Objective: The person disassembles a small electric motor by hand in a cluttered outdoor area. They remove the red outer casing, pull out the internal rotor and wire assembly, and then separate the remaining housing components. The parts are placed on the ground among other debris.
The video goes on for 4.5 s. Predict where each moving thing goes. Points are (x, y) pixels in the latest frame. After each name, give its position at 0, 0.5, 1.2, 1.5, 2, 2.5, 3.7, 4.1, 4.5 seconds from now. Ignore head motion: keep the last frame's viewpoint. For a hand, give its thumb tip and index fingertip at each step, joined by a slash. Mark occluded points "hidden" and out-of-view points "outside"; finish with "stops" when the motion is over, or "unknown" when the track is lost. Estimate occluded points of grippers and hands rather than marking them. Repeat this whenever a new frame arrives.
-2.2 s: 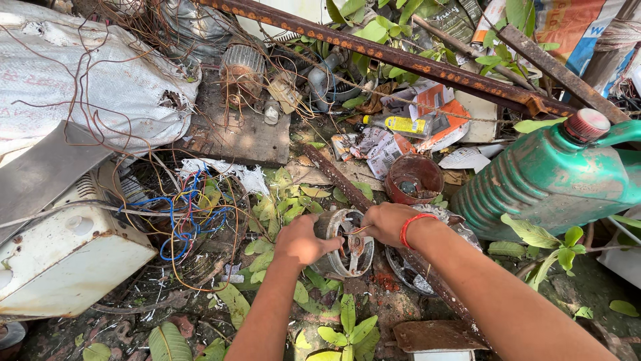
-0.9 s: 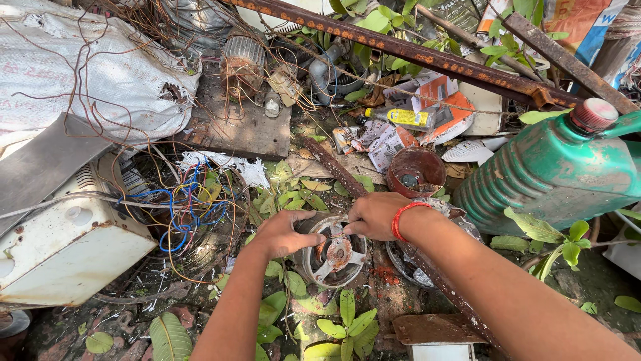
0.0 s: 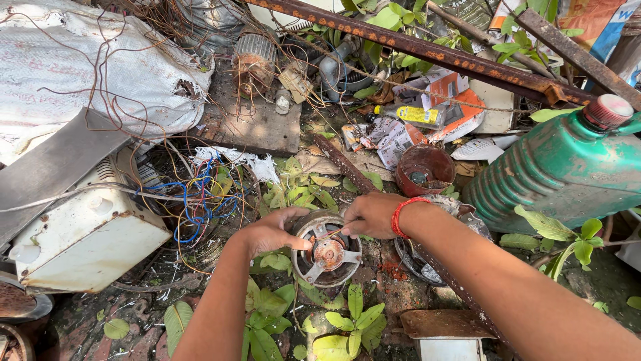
grey metal electric motor: (325, 248) (326, 248) (328, 247) (322, 248) (306, 250) (318, 228) (319, 226) (350, 232) (372, 193)
left hand: (310, 250)/(310, 215) (311, 248)/(310, 215) (315, 247)/(314, 213) (302, 254)/(306, 216) (279, 262)/(292, 221) (316, 266)/(306, 196) (322, 265)/(302, 198) (342, 266)/(338, 205) (360, 232)/(353, 159)
right hand: (345, 233)/(352, 234) (349, 231)/(359, 235) (350, 230)/(364, 216) (355, 264)/(342, 217) (334, 265)/(328, 229) (344, 252)/(322, 202) (343, 261)/(327, 198) (370, 259)/(370, 208) (386, 219)/(386, 162)

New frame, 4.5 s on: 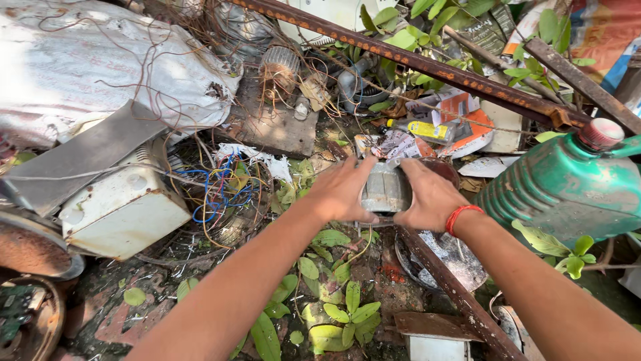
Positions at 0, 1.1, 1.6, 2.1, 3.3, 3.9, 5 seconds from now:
grey metal electric motor: (385, 188) (1, 165) (28, 166) (65, 167) (65, 167) (65, 167) hidden
left hand: (373, 226)/(372, 160) (49, 183)/(23, 177) (142, 116)/(114, 77) (302, 121)/(297, 81) (315, 217)/(303, 200) (302, 157)/(299, 146) (304, 159)/(304, 135)
right hand: (398, 217)/(402, 165) (345, 187)/(348, 163) (397, 190)/(395, 168) (402, 187)/(401, 163) (389, 211)/(391, 206) (398, 208)/(398, 197) (467, 197)/(472, 190)

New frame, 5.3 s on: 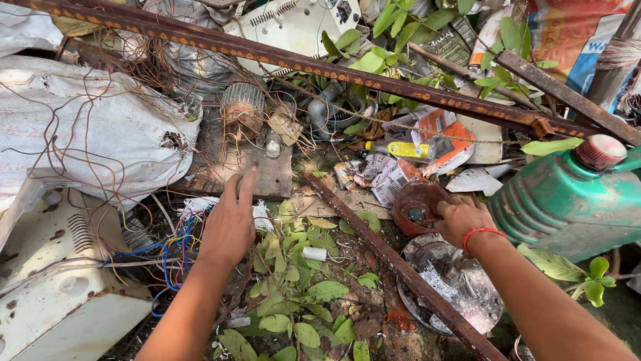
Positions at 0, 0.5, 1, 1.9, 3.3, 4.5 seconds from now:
red metal motor casing: (421, 209) (417, 201) (390, 198) (361, 275) (361, 275) (379, 262)
left hand: (243, 213)/(249, 171) (237, 235)/(248, 207) (265, 242)/(280, 204) (341, 256)/(317, 217) (344, 264)/(327, 217) (327, 267)/(371, 264)
right hand: (439, 227)/(443, 213) (407, 228)/(411, 221) (414, 167)/(403, 171) (374, 225)/(372, 200) (362, 269)/(354, 204) (398, 205)/(371, 217)

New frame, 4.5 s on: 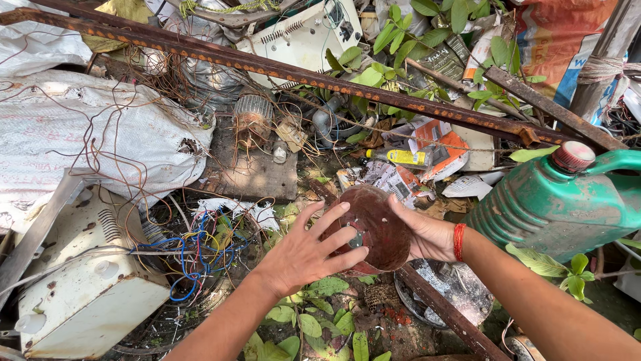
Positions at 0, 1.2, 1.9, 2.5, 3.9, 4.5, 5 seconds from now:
red metal motor casing: (368, 230) (381, 239) (384, 255) (337, 246) (348, 232) (338, 255) (336, 287)
left hand: (328, 256)/(368, 252) (312, 262)/(348, 232) (334, 274)/(357, 217) (306, 273)/(315, 210) (344, 251)/(313, 195) (331, 279)/(312, 226) (332, 292)/(318, 278)
right hand: (392, 201)/(370, 214) (392, 204)/(389, 202) (396, 201)/(380, 222) (391, 194)/(375, 205) (370, 239)/(375, 200) (360, 277)/(362, 221) (356, 309)/(342, 256)

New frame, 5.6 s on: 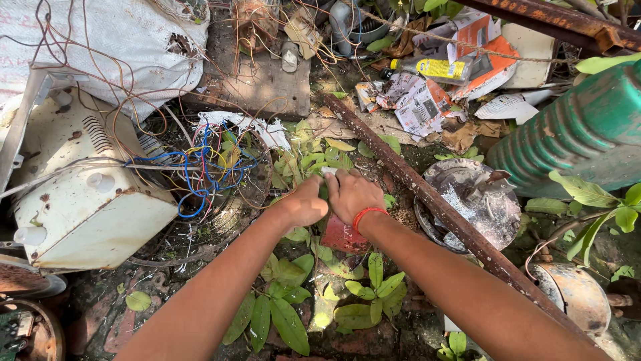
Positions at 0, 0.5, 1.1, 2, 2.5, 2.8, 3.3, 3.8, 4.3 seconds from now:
red metal motor casing: (344, 231) (342, 247) (342, 240) (362, 256) (348, 251) (347, 247) (353, 253) (356, 248) (352, 252)
left hand: (325, 206)/(327, 186) (394, 190)/(371, 198) (389, 177)/(370, 187) (344, 261)/(341, 253) (318, 242)/(323, 228) (346, 186)/(339, 190) (359, 198)/(354, 202) (357, 182)/(350, 195) (368, 188)/(351, 191)
right hand: (329, 177)/(336, 176) (327, 215)/(331, 194) (329, 205)/(336, 180) (362, 189)/(376, 199) (329, 214)/(337, 211) (338, 214)/(352, 222) (358, 235)/(364, 228) (353, 206)/(366, 202) (358, 203)/(369, 209)

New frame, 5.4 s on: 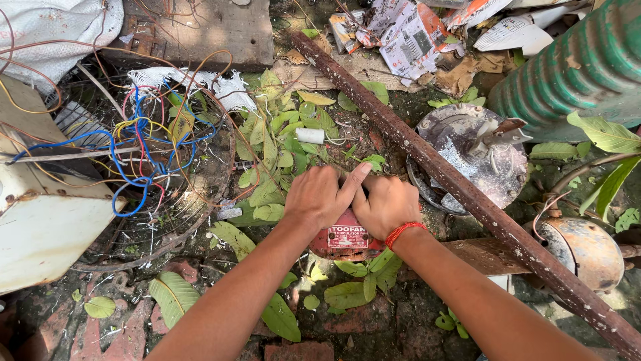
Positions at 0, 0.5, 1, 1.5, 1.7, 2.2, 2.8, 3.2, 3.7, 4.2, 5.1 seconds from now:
red metal motor casing: (348, 234) (348, 230) (350, 226) (349, 230) (349, 213) (347, 228) (356, 219) (354, 224) (370, 216) (381, 221) (380, 212)
left hand: (368, 167)/(331, 201) (360, 160)/(334, 186) (356, 157)/(338, 171) (322, 256)/(308, 225) (318, 248)/(314, 215) (340, 252)/(348, 208) (348, 254)/(350, 193) (352, 243)/(351, 198) (367, 215)/(376, 175) (375, 232)/(386, 169) (372, 210)/(360, 175)
right hand: (355, 188)/(364, 196) (354, 180)/(364, 197) (351, 178)/(358, 182) (373, 179)/(370, 187) (378, 186)/(375, 181) (347, 270)/(361, 169) (361, 265)/(359, 188) (359, 248)/(362, 200) (363, 222)/(394, 200) (384, 248)/(367, 178) (374, 214)/(380, 165)

